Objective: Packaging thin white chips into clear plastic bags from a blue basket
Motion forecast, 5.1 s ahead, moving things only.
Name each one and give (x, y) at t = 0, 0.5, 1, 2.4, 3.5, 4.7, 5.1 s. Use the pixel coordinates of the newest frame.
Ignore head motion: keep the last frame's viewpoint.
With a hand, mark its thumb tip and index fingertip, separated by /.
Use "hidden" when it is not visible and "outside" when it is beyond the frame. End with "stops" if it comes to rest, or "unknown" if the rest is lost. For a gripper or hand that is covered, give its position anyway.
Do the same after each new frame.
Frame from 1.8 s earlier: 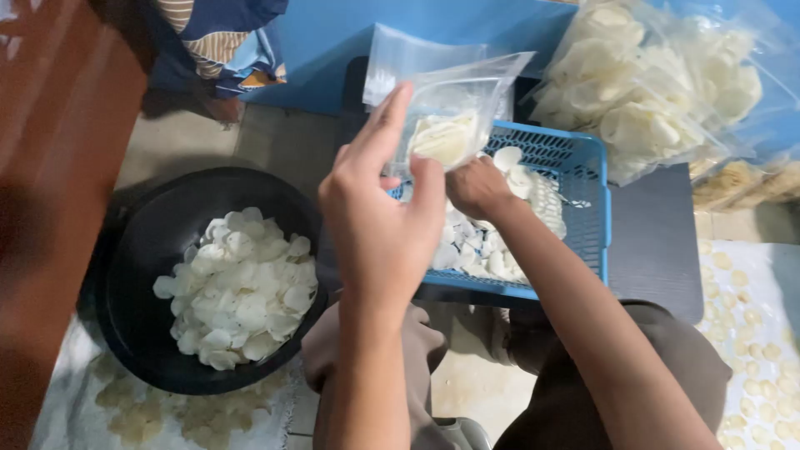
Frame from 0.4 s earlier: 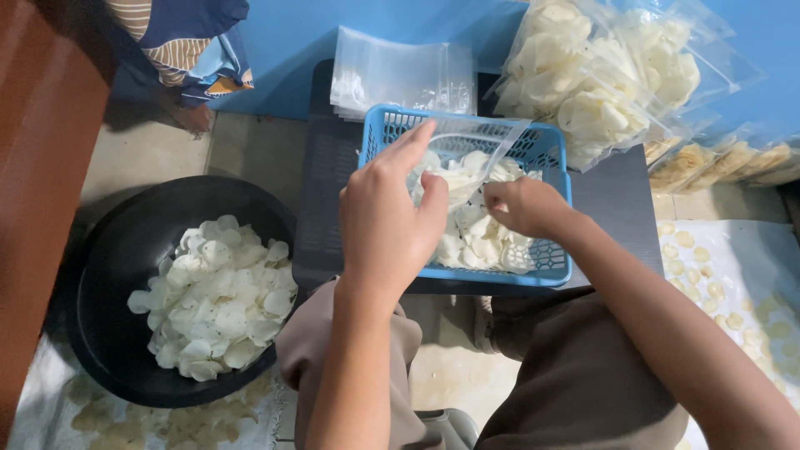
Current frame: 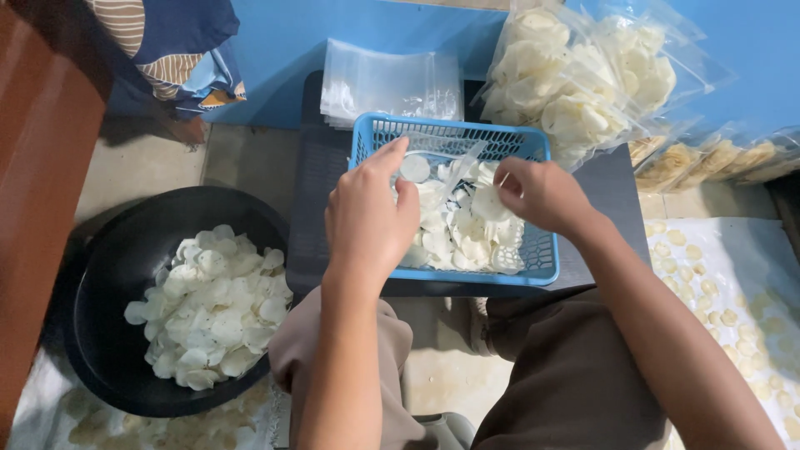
clear zip bag of chips: (438, 185) (437, 192) (425, 198) (437, 193) (441, 195) (436, 187) (431, 190)
left hand: (397, 186)/(405, 144) (403, 188)/(406, 146) (401, 194)/(407, 152) (416, 194)/(430, 148) (422, 199)/(435, 151) (399, 191)/(406, 145) (389, 196)/(400, 150)
right hand: (505, 196)/(499, 183) (496, 131)/(514, 124) (429, 145)/(439, 167) (440, 184)/(432, 182) (443, 185)/(431, 185) (425, 242)/(438, 221) (476, 195)/(476, 190)

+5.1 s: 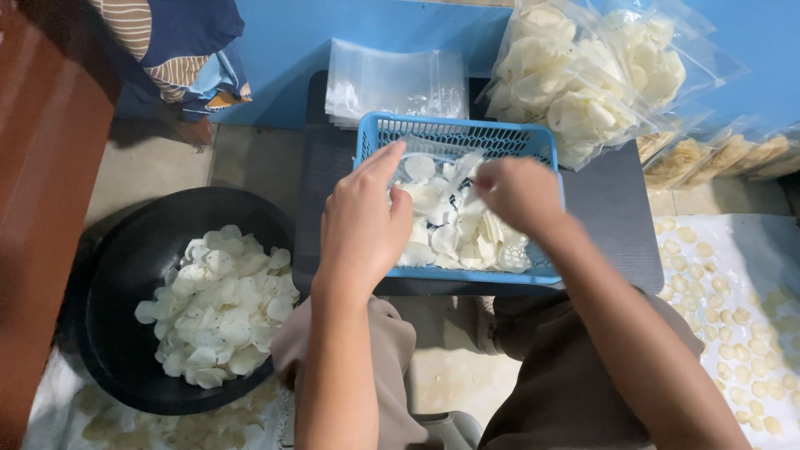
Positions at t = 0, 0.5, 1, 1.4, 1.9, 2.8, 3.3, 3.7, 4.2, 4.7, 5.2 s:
clear zip bag of chips: (434, 188) (444, 189) (447, 189) (450, 184) (437, 179) (454, 190) (450, 180) (443, 177) (447, 184) (460, 191) (462, 189)
thin white chip: hidden hidden hidden hidden hidden hidden hidden hidden hidden (494, 157) (479, 165)
left hand: (391, 193)/(403, 147) (410, 194)/(418, 151) (420, 194)/(427, 152) (414, 191)/(425, 149) (400, 183)/(408, 142) (426, 200)/(434, 156) (411, 187)/(410, 138) (406, 185)/(410, 141) (409, 188)/(417, 145) (429, 199)/(437, 156) (432, 197)/(440, 154)
right hand: (481, 193)/(481, 187) (458, 169)/(448, 148) (455, 163)/(448, 157) (469, 144)/(455, 151) (459, 248)/(436, 234) (479, 170)/(479, 173) (530, 111)/(518, 108) (482, 223)/(495, 207) (495, 202)/(499, 200) (522, 169)/(524, 156) (500, 164)/(493, 158)

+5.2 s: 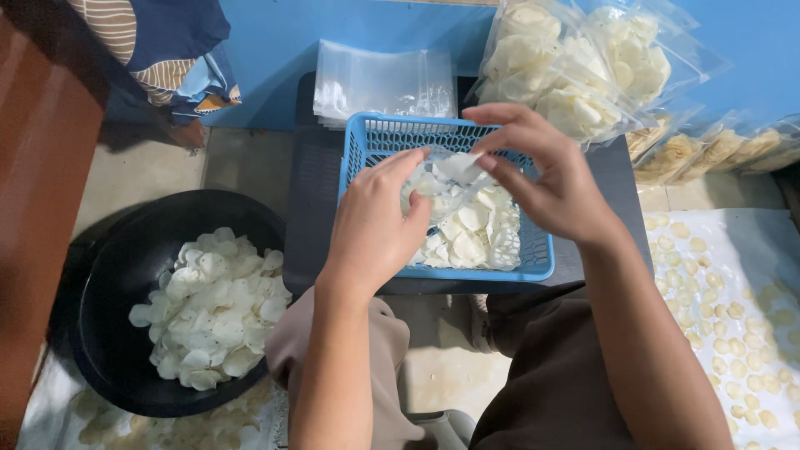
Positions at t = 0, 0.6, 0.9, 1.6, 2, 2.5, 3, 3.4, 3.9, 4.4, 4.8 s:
clear zip bag of chips: (444, 190) (463, 180) (494, 146) (464, 125) (465, 127) (492, 142) (489, 145) (505, 120) (478, 101) (493, 130) (427, 141)
left hand: (413, 199)/(422, 155) (410, 161)/(409, 87) (446, 155)/(453, 91) (489, 172)/(453, 131) (479, 186)/(454, 106) (427, 161)/(452, 76) (427, 131)/(469, 120) (502, 208)/(479, 166) (490, 190)/(460, 145) (482, 222)/(463, 135) (378, 142)/(383, 91)
right hand: (480, 164)/(472, 159) (470, 236)/(463, 158) (497, 192)/(505, 104) (536, 144)/(513, 109) (491, 188)/(490, 112) (547, 150)/(517, 105) (585, 131)/(542, 143) (509, 214)/(524, 119) (511, 216)/(508, 130) (483, 242)/(477, 179) (433, 257)/(430, 177)

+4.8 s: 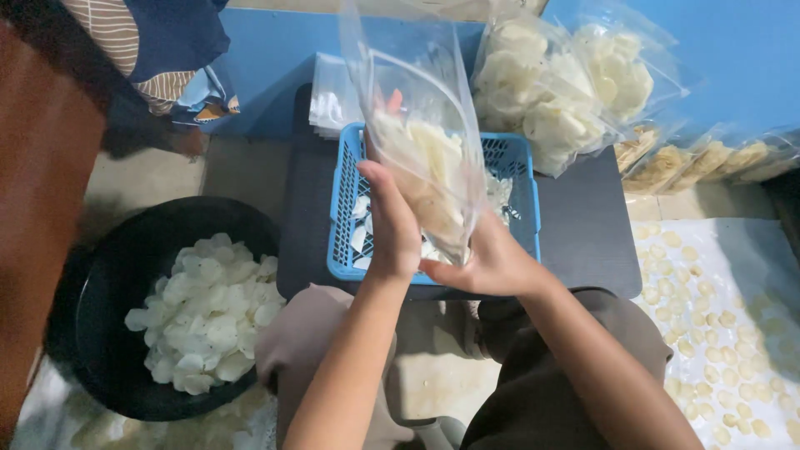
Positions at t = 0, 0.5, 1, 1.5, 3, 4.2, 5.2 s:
clear zip bag of chips: (419, 150) (443, 173) (456, 181) (450, 182) (412, 203) (419, 208) (432, 225)
left hand: (370, 150)/(377, 101) (365, 168)/(385, 93) (398, 174)/(417, 123) (273, 180)/(380, 76) (319, 148)/(394, 94) (389, 165)/(394, 125) (400, 182)/(404, 181)
right hand: (425, 263)/(423, 185) (417, 273)/(411, 208) (400, 278)/(441, 157) (405, 268)/(471, 134) (416, 276)/(431, 151) (429, 281)/(428, 143) (490, 151)/(492, 126)

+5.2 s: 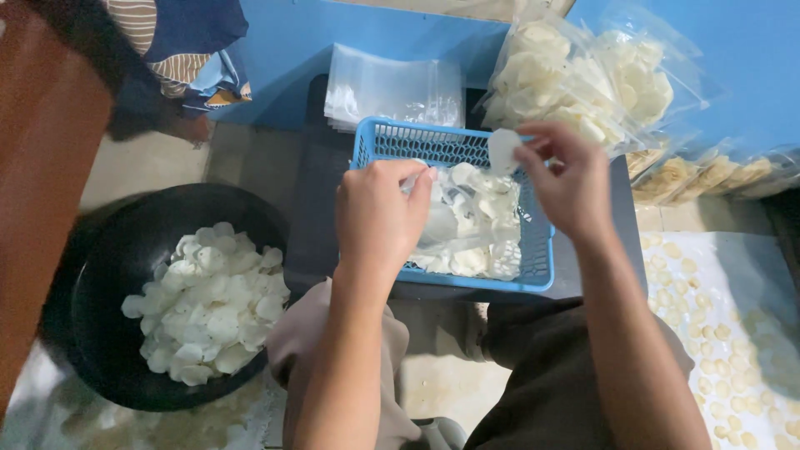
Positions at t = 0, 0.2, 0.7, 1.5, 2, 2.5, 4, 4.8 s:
clear zip bag of chips: (456, 222) (474, 227) (484, 235) (482, 223) (485, 221) (487, 221) (465, 225) (468, 227)
thin white chip: (504, 150) (489, 196) hidden hidden hidden hidden hidden hidden
left hand: (428, 177)/(430, 176) (447, 183)/(440, 181) (470, 190)/(458, 194) (465, 184)/(451, 191) (467, 187)/(454, 199) (470, 193)/(459, 204) (458, 186)/(448, 185) (462, 196)/(451, 186)
right hand: (514, 151)/(518, 127) (516, 204)/(507, 184) (507, 223)/(484, 217) (459, 307)/(480, 225) (456, 321)/(486, 253) (448, 320)/(469, 245) (503, 218)/(507, 202) (459, 247)/(459, 235)

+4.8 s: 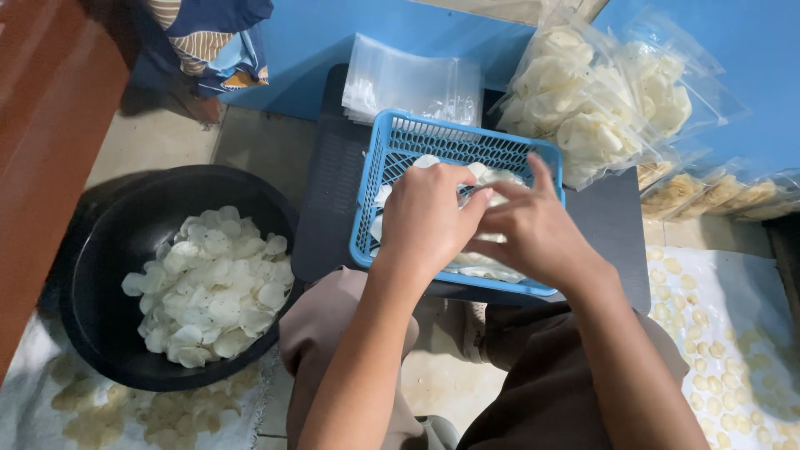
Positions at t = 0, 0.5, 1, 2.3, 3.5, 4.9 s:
clear zip bag of chips: (485, 228) (494, 224) (503, 227) (481, 230) (489, 231) (507, 239)
left hand: (483, 196)/(471, 185) (490, 197)/(474, 187) (495, 198)/(477, 193) (454, 185)/(451, 199) (473, 189)/(462, 181) (498, 202)/(481, 194)
right hand: (473, 247)/(474, 235) (468, 269)/(493, 225) (476, 267)/(483, 225) (629, 142)/(593, 164) (569, 183)/(575, 168) (520, 234)/(530, 262)

